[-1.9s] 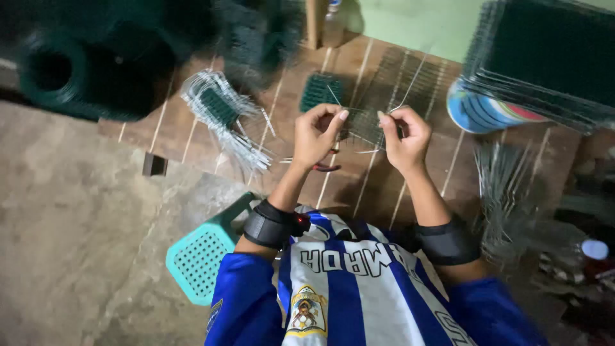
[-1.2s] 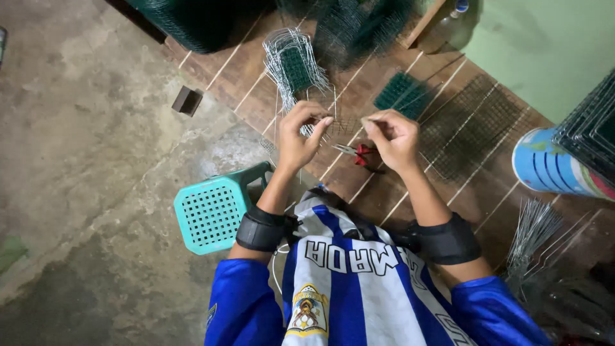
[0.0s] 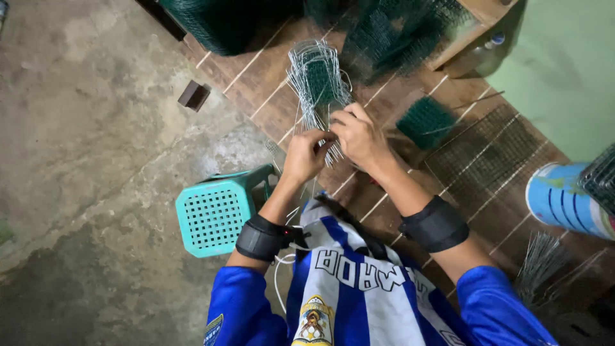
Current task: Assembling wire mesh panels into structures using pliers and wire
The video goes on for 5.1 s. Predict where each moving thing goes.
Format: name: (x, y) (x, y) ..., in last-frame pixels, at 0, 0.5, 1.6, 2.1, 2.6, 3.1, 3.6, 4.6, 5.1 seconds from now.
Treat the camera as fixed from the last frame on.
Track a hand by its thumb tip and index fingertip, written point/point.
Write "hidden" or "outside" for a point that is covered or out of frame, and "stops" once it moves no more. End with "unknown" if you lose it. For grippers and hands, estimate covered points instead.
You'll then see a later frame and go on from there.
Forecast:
bent wire frame with small green mesh attached: (332, 115) (329, 92) (334, 135) (336, 158) (305, 100) (307, 98) hidden hidden hidden
left hand: (331, 144)/(332, 136) (313, 121)/(312, 107) (328, 149)/(322, 138) (326, 162)/(324, 151) (293, 119)/(290, 109) (295, 114)/(279, 102) (351, 269)/(360, 268) (452, 262)/(460, 258) (478, 284)/(503, 296)
right hand: (339, 131)/(331, 126) (345, 113)/(344, 108) (344, 138)/(355, 130) (343, 148)/(352, 154) (322, 97)/(324, 96) (333, 104)/(339, 106) (357, 138)/(359, 136) (484, 299)/(485, 300) (514, 319)/(525, 325)

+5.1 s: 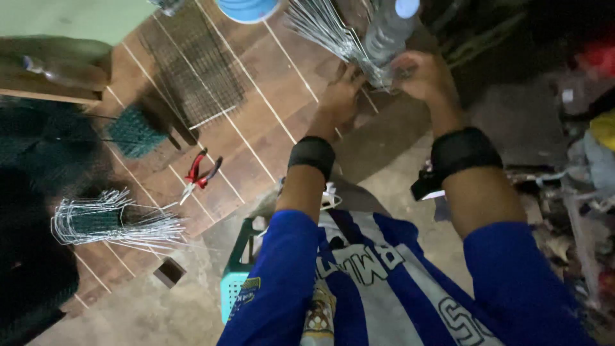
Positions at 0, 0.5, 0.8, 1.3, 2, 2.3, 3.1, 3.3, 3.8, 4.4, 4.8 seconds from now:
U-shaped silver wire frame: hidden (379, 79) (384, 79) (401, 78) (374, 24) (210, 23) (164, 30) (162, 32) (164, 36) (166, 33) (175, 38)
left hand: (353, 95)/(368, 73) (360, 93)/(373, 78) (361, 84)/(370, 72) (365, 83)/(375, 70) (328, 53)/(332, 42) (176, 45)/(174, 38) (149, 65)/(148, 56) (152, 66)/(149, 54) (147, 61)/(151, 56) (153, 61)/(159, 59) (169, 69)/(169, 65)
right hand: (388, 74)/(398, 62) (393, 86)/(391, 80) (396, 103)/(402, 90) (415, 96)/(419, 84) (371, 67)/(377, 61) (250, 35)/(253, 29) (207, 43)/(213, 44) (204, 44)/(209, 44) (199, 45)/(204, 44) (203, 47)/(209, 44) (210, 52)/(215, 52)

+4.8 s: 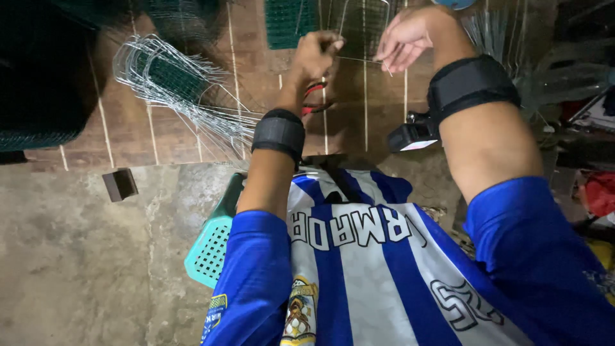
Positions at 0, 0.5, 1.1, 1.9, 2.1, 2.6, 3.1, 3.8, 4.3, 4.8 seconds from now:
U-shaped silver wire frame: (365, 23) (366, 38) (361, 35) (353, 42) (352, 43) (354, 44) (355, 47) (349, 43) (331, 35) (323, 35)
left hand: (340, 42)/(340, 38) (344, 55)/(342, 58) (340, 53)/(338, 54) (335, 61)/(332, 66) (332, 63)/(332, 65) (334, 65)/(334, 66) (337, 65)/(335, 68) (332, 61)/(329, 63) (318, 62)/(314, 56) (310, 64)/(305, 56)
right hand: (379, 53)/(380, 55) (385, 63)/(390, 70) (382, 62)/(389, 69) (373, 66)/(379, 74) (373, 66)/(379, 71) (372, 70)/(378, 77) (372, 69)/(376, 74) (370, 70)/(368, 67) (348, 64)/(348, 60) (343, 61)/(343, 62)

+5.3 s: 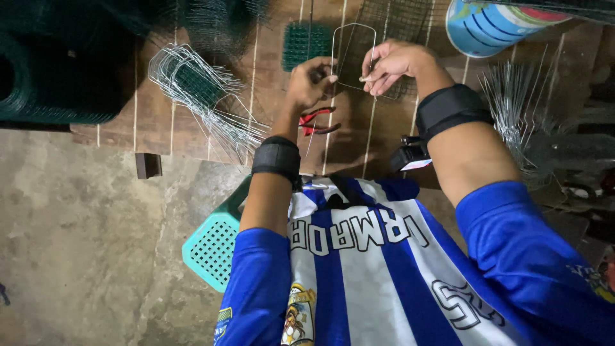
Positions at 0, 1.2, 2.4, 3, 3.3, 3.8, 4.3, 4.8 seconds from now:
U-shaped silver wire frame: (353, 53) (331, 50) (235, 64) (268, 65) (267, 63) (260, 57) (274, 37) (279, 20)
small green wire mesh piece: hidden hidden (305, 37) (303, 37) (303, 35) (304, 38) (314, 37) (326, 6)
left hand: (336, 79)/(337, 62) (314, 64)/(313, 66) (253, 84)/(261, 87) (254, 77)/(252, 77) (256, 76)/(253, 75) (250, 74)/(248, 69) (265, 60)/(273, 55) (266, 48)/(271, 38)
right hand: (367, 78)/(365, 75) (344, 78)/(346, 73) (321, 34)/(333, 44) (321, 37)/(328, 37) (317, 30)/(323, 33) (320, 39)/(329, 38) (335, 36)/(341, 26) (348, 10)/(348, 2)

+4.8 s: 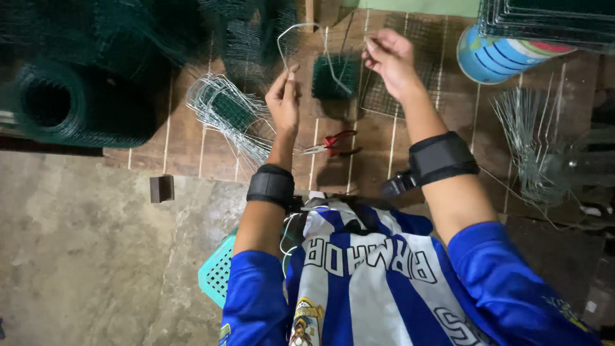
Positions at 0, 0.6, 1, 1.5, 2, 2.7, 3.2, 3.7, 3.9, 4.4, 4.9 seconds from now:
U-shaped silver wire frame: (305, 52) (352, 25) (387, 42) (392, 40) (405, 57) (419, 53) (421, 42) (417, 43) (419, 44) (417, 45) (426, 48)
small green wire mesh piece: (348, 40) (397, 6) (436, 31) (463, 28) (461, 44) (431, 50) (421, 52) (421, 56) (416, 58) (413, 64) (418, 68)
left hand: (291, 76)/(296, 67) (331, 62)/(335, 42) (389, 68)/(405, 62) (396, 75)/(402, 68) (387, 78)/(392, 75) (391, 70)/(397, 61) (392, 62)/(391, 49) (391, 61)/(390, 55) (390, 61)/(390, 56) (391, 64)/(393, 55) (396, 65)/(397, 54)
right hand: (369, 44)/(368, 37) (426, 24)/(428, 14) (462, 51)/(458, 35) (483, 55)/(483, 40) (489, 49)/(487, 43) (458, 56)/(455, 51) (447, 59)/(439, 57) (453, 58)/(437, 58) (443, 66)/(437, 59) (435, 76)/(430, 69) (439, 79)/(435, 74)

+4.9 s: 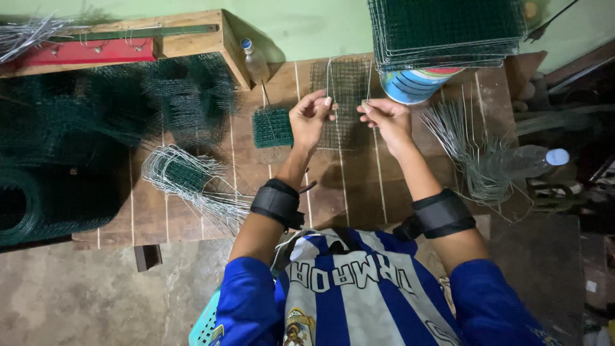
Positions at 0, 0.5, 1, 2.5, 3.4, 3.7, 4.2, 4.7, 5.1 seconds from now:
U-shaped silver wire frame: (349, 83) (350, 83) (352, 82) (358, 86) (366, 81) (368, 78) (370, 77) (373, 77) (369, 80)
small green wire mesh piece: (347, 100) (348, 101) (351, 103) (355, 106) (361, 96) stops
left hand: (328, 101)/(326, 92) (329, 100)/(330, 93) (333, 101)/(332, 94) (339, 106)/(337, 96) (329, 106)/(337, 95) (334, 107)/(341, 99) (339, 103)/(340, 95) (334, 115)/(345, 96) (332, 105)/(335, 97)
right hand: (367, 106)/(364, 101) (367, 109)/(368, 111) (372, 112)/(372, 111) (369, 111)/(370, 117) (379, 105)/(379, 110) (382, 102)/(383, 108) (382, 105)/(383, 109) stops

